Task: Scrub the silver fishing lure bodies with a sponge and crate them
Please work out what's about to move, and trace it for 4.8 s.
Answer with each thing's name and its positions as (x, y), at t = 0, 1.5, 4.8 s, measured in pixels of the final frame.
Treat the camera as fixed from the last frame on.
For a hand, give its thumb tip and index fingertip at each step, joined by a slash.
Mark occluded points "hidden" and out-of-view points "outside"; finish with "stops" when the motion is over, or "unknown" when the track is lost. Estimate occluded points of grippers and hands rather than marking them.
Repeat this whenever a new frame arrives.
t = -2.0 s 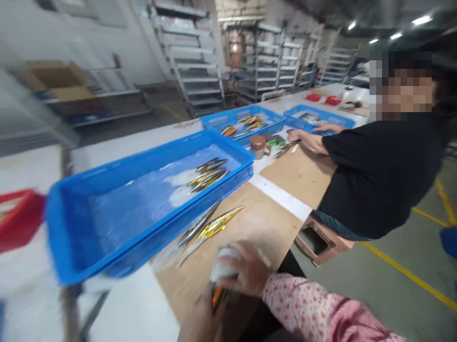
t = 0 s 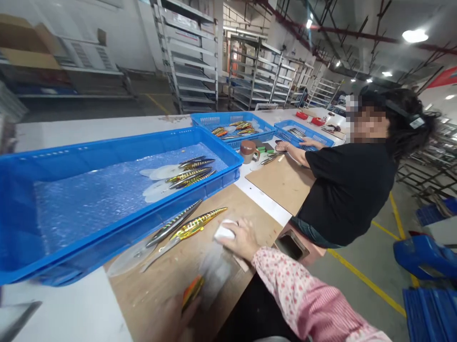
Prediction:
white sponge block: (226, 231) (209, 261) (242, 235)
left hand: (193, 301)/(191, 300) (185, 310)/(189, 295) (183, 255)/(190, 240)
right hand: (211, 263)/(216, 242) (213, 276)/(210, 254) (238, 242)/(241, 228)

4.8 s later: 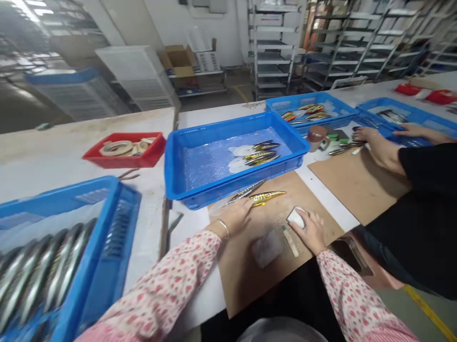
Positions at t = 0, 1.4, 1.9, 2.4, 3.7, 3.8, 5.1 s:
white sponge block: (296, 218) (295, 217) (299, 218) (282, 239) (278, 234) (273, 259) (276, 245)
gold striped lure with orange belly: (265, 198) (224, 249) (249, 267) (256, 263) stops
left hand: (250, 215)/(255, 205) (228, 253)/(221, 232) (253, 268)/(252, 254) (261, 267)/(261, 259) (261, 267)/(261, 257) (262, 267)/(262, 258) (263, 267)/(262, 262)
right hand: (292, 223)/(297, 211) (289, 223)/(295, 210) (295, 221)/(301, 210) (278, 250)/(279, 235) (273, 248)/(275, 232) (269, 260)/(269, 242) (274, 250)/(275, 234)

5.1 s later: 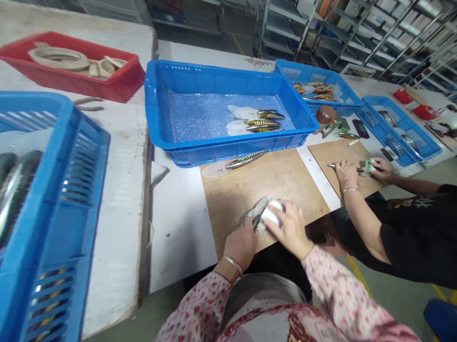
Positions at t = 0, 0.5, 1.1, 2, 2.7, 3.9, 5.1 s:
white sponge block: (271, 213) (277, 199) (276, 198) (269, 222) (292, 197) (257, 203) (273, 204)
gold striped lure with orange belly: (252, 227) (254, 225) (254, 225) (253, 227) (225, 229) (224, 219) (226, 218)
left hand: (255, 231)/(253, 227) (254, 231)/(253, 227) (256, 230)/(253, 225) (257, 231)/(254, 225) (245, 228)/(246, 223) (242, 213)/(243, 213) (242, 213)/(243, 214)
right hand: (270, 217)/(272, 203) (270, 212)/(274, 201) (270, 210)/(273, 199) (268, 221)/(269, 207) (288, 204)/(289, 192) (262, 215)/(260, 202) (265, 214)/(262, 202)

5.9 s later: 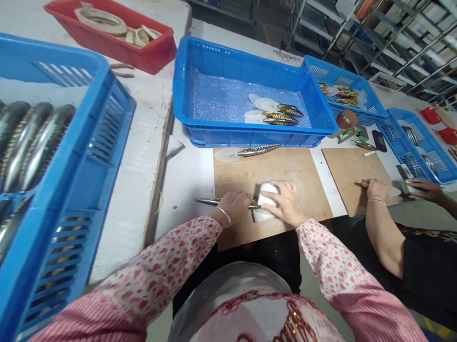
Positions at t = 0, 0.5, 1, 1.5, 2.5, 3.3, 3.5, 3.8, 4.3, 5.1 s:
white sponge block: (268, 196) (277, 199) (287, 202) (269, 194) (283, 198) (272, 212) (284, 191) (286, 188) (289, 193) (295, 195)
gold striped lure with orange belly: (228, 203) (229, 205) (228, 205) (228, 204) (253, 217) (253, 217) (252, 215) (251, 214) (236, 221) (255, 232)
left hand: (245, 201)/(247, 203) (246, 202)/(246, 204) (246, 202)/(247, 204) (246, 202)/(247, 204) (261, 218)/(256, 212) (260, 219)/(257, 213) (260, 218)/(255, 212) (259, 217)/(256, 211) (256, 209)/(257, 207) (274, 232)/(269, 216)
right hand: (268, 207)/(267, 195) (272, 208)/(272, 196) (277, 208)/(278, 197) (267, 205)/(268, 193) (275, 206)/(280, 196) (271, 211)/(272, 199) (277, 201)/(280, 192) (279, 197)/(282, 190) (285, 196)/(289, 186) (286, 205)/(290, 196)

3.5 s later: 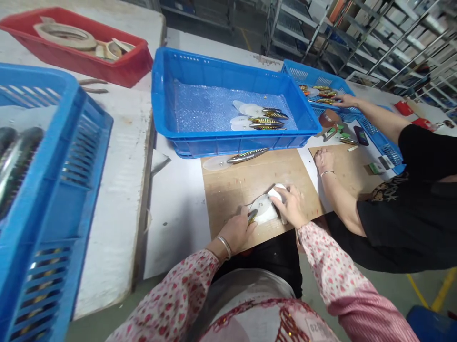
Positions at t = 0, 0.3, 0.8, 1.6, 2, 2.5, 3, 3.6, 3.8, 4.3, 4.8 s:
white sponge block: (276, 194) (279, 190) (281, 195) (287, 196) (284, 193) (291, 191) (288, 192) (273, 210) (294, 192) (271, 196) (265, 196)
gold striped lure with orange belly: (247, 221) (246, 220) (231, 229) (251, 238) (251, 238) (249, 236) (246, 228) (248, 231) (250, 230) (231, 217) (232, 219)
left hand: (255, 223)/(250, 218) (254, 223)/(250, 217) (250, 215)/(251, 213) (269, 236)/(263, 220) (264, 236)/(263, 221) (260, 232)/(262, 214) (262, 230)/(259, 213) (257, 231)/(261, 214) (253, 232)/(256, 213) (240, 222)/(250, 206) (239, 215)/(244, 211)
right hand: (270, 205)/(273, 195) (273, 200)/(275, 193) (278, 199)/(281, 189) (280, 207)/(283, 197) (276, 205)/(279, 196) (284, 193)/(286, 184) (279, 205)/(282, 195) (269, 211)/(272, 199) (290, 194)/(292, 187) (269, 207)/(268, 195) (267, 207)/(265, 195)

